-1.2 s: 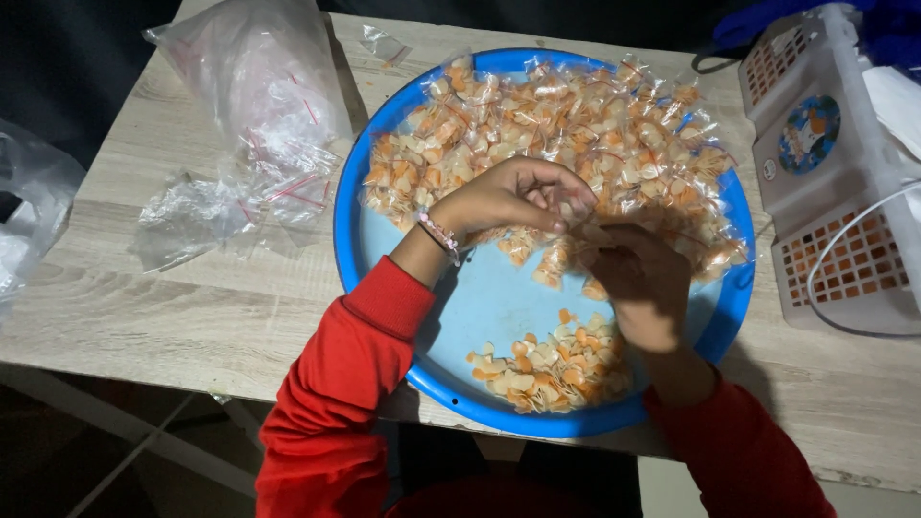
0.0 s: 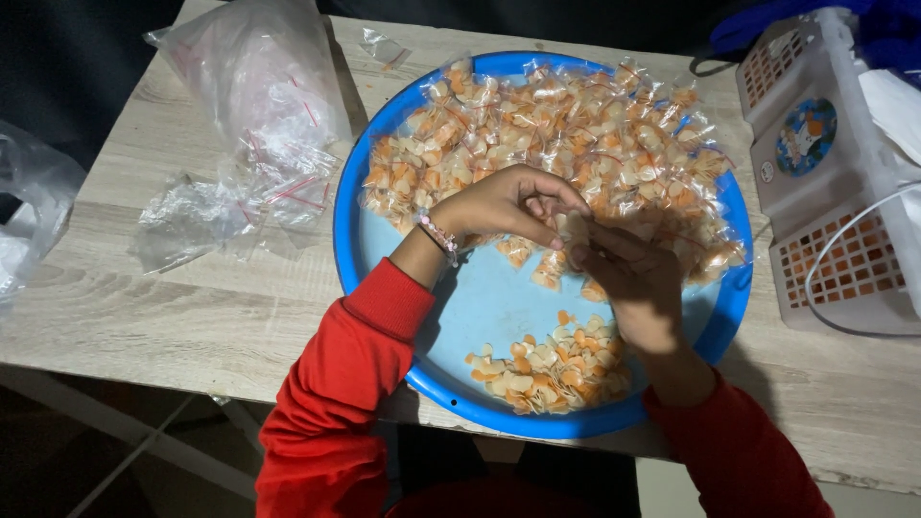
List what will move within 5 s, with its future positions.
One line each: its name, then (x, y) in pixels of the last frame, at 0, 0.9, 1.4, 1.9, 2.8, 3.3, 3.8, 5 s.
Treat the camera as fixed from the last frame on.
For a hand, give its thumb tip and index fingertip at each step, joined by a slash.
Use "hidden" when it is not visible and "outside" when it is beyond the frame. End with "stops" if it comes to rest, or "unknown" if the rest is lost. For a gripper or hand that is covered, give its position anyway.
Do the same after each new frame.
small clear plastic bag of crackers: (571, 230) (564, 261) (561, 261) (564, 260) (568, 257) (566, 257) (565, 256) (568, 224)
left hand: (563, 260)/(586, 218) (551, 298)/(563, 271) (558, 304)/(565, 278) (558, 298)/(587, 270) (552, 293)/(582, 265) (553, 292)/(580, 267) (554, 295)/(584, 267) (570, 257)/(587, 216)
right hand: (574, 250)/(578, 219) (591, 241)/(596, 217) (571, 254)/(569, 241) (575, 242)/(579, 231) (583, 247)/(577, 234) (582, 249)/(574, 234) (580, 246)/(573, 230) (550, 372)/(536, 371)

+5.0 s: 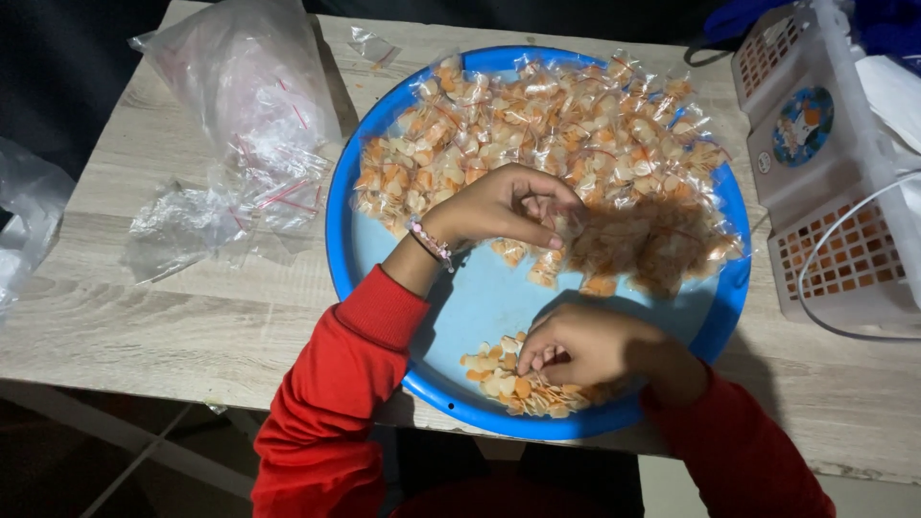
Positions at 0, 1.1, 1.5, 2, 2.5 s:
small clear plastic bag of crackers: (561, 224) (553, 256) (553, 260) (554, 254) (554, 200)
left hand: (563, 258)/(580, 216) (547, 300)/(575, 267) (544, 298)/(574, 266) (546, 295)/(568, 264) (564, 217)/(579, 179)
right hand: (547, 374)/(533, 372) (575, 251)/(566, 247) (582, 248)/(571, 250) (595, 242)/(581, 249) (552, 306)/(532, 309)

